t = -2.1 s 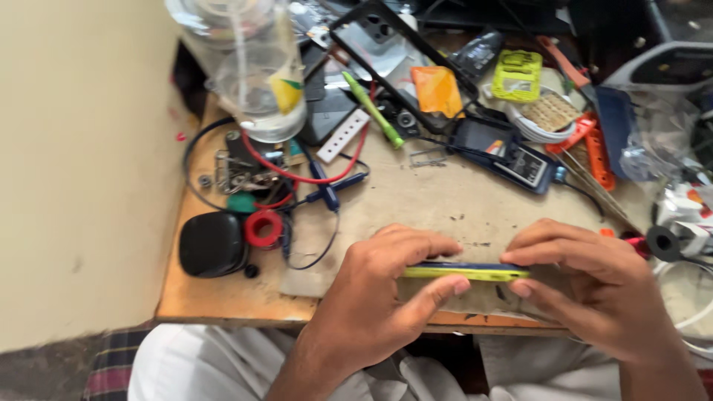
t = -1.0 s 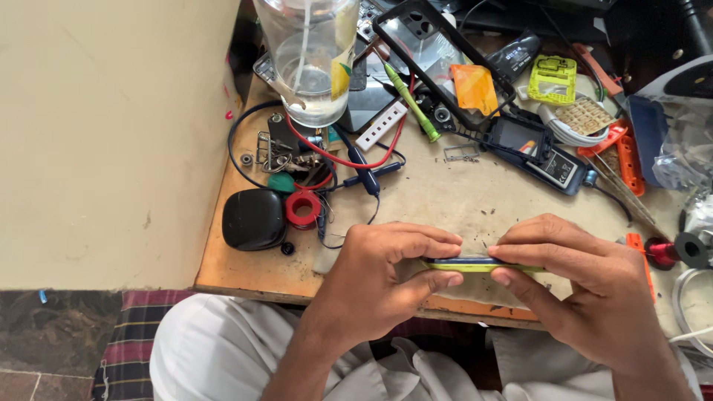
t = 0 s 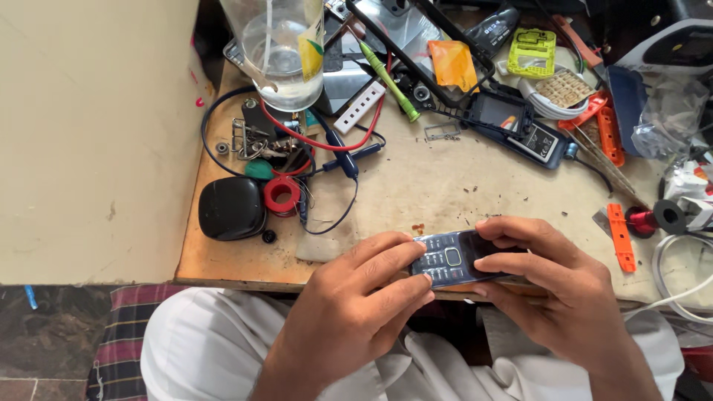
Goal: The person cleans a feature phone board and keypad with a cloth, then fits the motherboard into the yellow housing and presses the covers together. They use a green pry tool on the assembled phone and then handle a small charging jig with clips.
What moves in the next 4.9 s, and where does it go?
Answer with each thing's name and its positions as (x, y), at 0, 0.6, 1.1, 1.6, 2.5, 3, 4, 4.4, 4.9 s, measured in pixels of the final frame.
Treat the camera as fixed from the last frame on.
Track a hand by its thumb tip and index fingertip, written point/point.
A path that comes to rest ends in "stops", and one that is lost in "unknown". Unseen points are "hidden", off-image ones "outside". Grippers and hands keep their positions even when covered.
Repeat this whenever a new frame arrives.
yellow and blue feature phone: (463, 257) (455, 260) (456, 259) (471, 243) (468, 204) (429, 161) (419, 152) stops
black phone battery: (539, 141) (539, 141) (539, 141) (539, 141) (539, 141) hidden hidden hidden (586, 180)
left hand: (424, 302)/(424, 279) (429, 302)/(424, 282) (417, 301)/(430, 279) (442, 273)/(431, 258) (439, 210)/(434, 186) (409, 173)/(420, 145) (408, 164)/(411, 130) (412, 168)/(411, 132) (418, 180)/(411, 136)
right hand: (480, 291)/(480, 260) (458, 293)/(451, 273) (459, 292)/(453, 274) (474, 267)/(489, 226) (478, 206)/(478, 157) (518, 141)/(524, 117) (510, 131)/(523, 112) (527, 124)/(534, 119) (588, 184)/(563, 163)

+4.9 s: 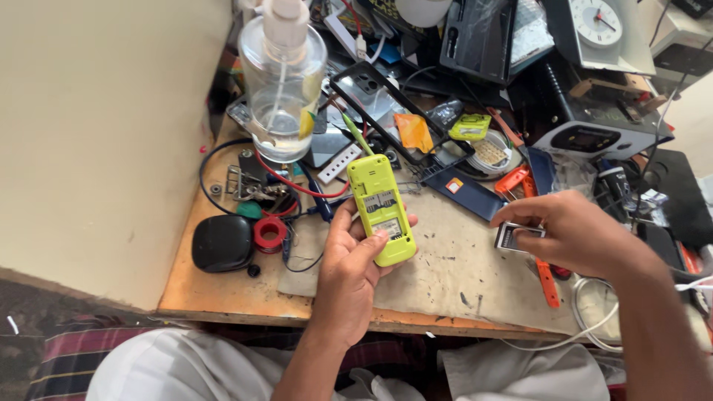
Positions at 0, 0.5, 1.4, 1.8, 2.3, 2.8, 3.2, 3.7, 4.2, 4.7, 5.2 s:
yellow and blue feature phone: (381, 209) (384, 226) (404, 270) stops
green screwdriver: (356, 134) (356, 134) (356, 134) (356, 134) (356, 134) (356, 134) (356, 134) (356, 134) (435, 136) (438, 214) (428, 214)
left hand: (382, 232)/(376, 194) (392, 240)/(378, 209) (400, 348)/(377, 285) (435, 345)/(426, 333) (441, 359)/(442, 344) (441, 342)/(439, 338) (442, 344)/(439, 335) (452, 339)/(442, 324) (439, 328)/(426, 297) stops
right hand: (520, 241)/(501, 223) (472, 254)/(469, 242) (427, 244)/(434, 236) (418, 265)/(417, 253) (457, 268)/(459, 258) (417, 278)/(413, 262) (424, 278)/(412, 262) (411, 204)/(420, 189) (484, 124)/(478, 109) (490, 209)/(483, 183) (483, 214)/(477, 188)

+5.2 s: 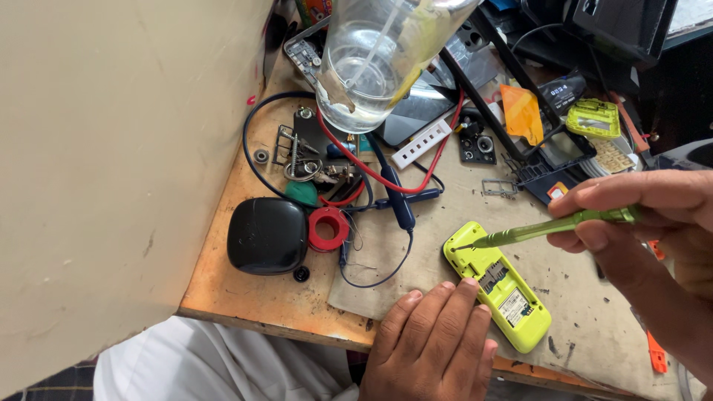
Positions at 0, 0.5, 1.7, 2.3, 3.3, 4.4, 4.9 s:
yellow and blue feature phone: (497, 286) (497, 286) (496, 286) (487, 284) (498, 265) (494, 292) (490, 296)
green screwdriver: (554, 227) (544, 241) (514, 247) (506, 262) (553, 245) (537, 251) (530, 245)
left hand: (487, 343)/(480, 308) (496, 348)/(500, 328) (490, 342)/(499, 314) (485, 347)/(496, 310) (470, 333)/(475, 297) (470, 335)/(473, 317) unknown
right hand: (590, 226)/(593, 192) (554, 246)/(560, 212) (511, 270)/(540, 239) (491, 273)/(520, 244) (477, 231)/(516, 206) (529, 272)/(506, 255) (529, 355)/(525, 342)

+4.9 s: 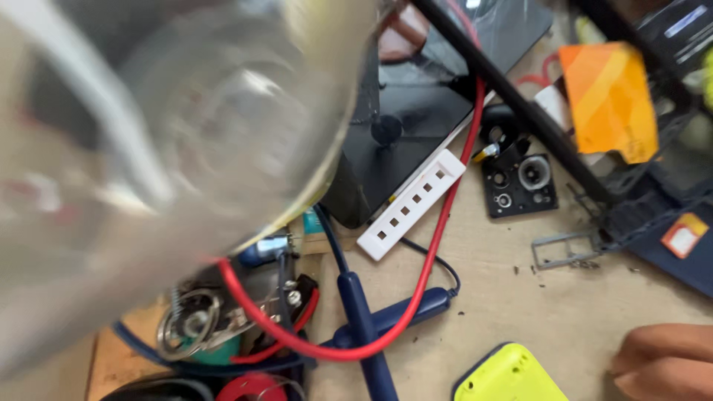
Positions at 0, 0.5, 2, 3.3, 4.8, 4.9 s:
yellow and blue feature phone: (534, 349) (536, 364) (543, 349) (545, 353) (541, 348) (542, 347)
green screwdriver: (597, 278) (592, 303) outside (700, 282) (651, 269) (659, 309)
right hand: (610, 361)/(605, 350) (565, 330)/(565, 301) outside (585, 269)/outside (583, 282)/(711, 228) (599, 317)/outside

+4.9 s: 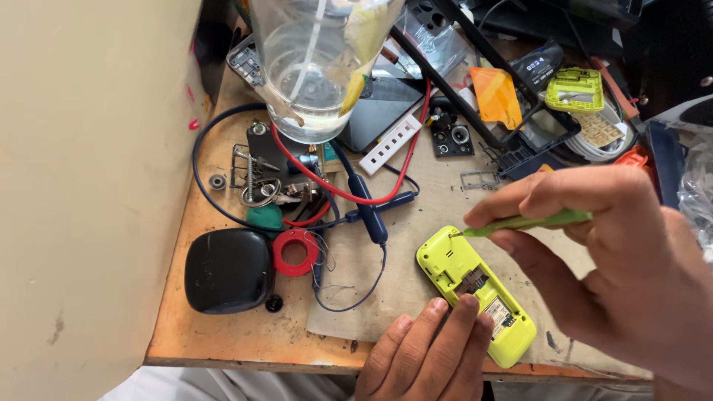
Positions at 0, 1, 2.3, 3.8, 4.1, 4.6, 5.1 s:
green screwdriver: (526, 223) (521, 221) (504, 214) hidden (414, 207) (323, 158) (312, 39)
black block with metal clips: (275, 167) (275, 167) (275, 167) (275, 167) (275, 167) (276, 146) (239, 108)
left hand: (472, 343)/(480, 314) (470, 343)/(475, 307) (477, 341)/(467, 300) (460, 311)/(455, 299) (462, 305)/(459, 302) (436, 289)/(438, 264) (412, 284)/(421, 261)
right hand: (499, 239)/(549, 195) (483, 235)/(536, 179) (495, 230)/(514, 187) unknown

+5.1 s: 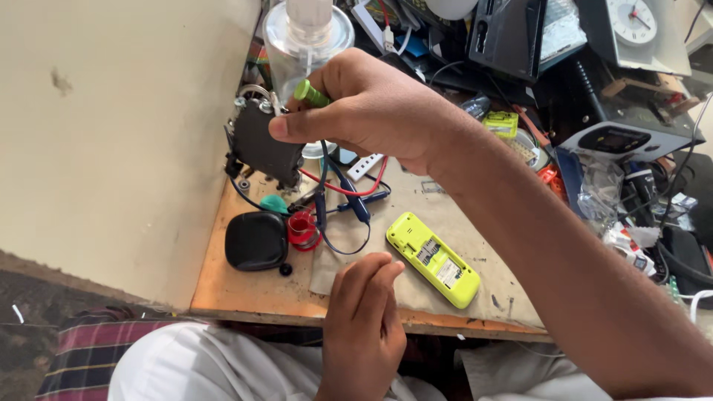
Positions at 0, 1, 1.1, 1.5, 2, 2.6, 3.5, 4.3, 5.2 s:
green screwdriver: (313, 97) (430, 246) (419, 264) (403, 279) (405, 283) (405, 288) (420, 229) (420, 218) (495, 229)
black block with metal clips: (265, 139) (370, 202) (361, 215) (342, 238) (343, 250) (338, 256) (337, 250) (339, 248) (333, 245)
left hand: (391, 288)/(396, 264) (319, 260)/(324, 218) (326, 260)/(324, 213) (315, 261)/(315, 218) (316, 276)/(307, 226) (307, 278)/(303, 230) (318, 269)/(314, 219) (320, 268)/(318, 219) (307, 269)/(302, 220)
right hand: (277, 132)/(315, 141) (429, 198)/(437, 228) (421, 212)/(427, 244) (401, 248)/(391, 252) (397, 275)/(385, 249) (392, 286)/(377, 256) (398, 238)/(380, 219) (401, 235)/(386, 216) (466, 247)/(461, 239)

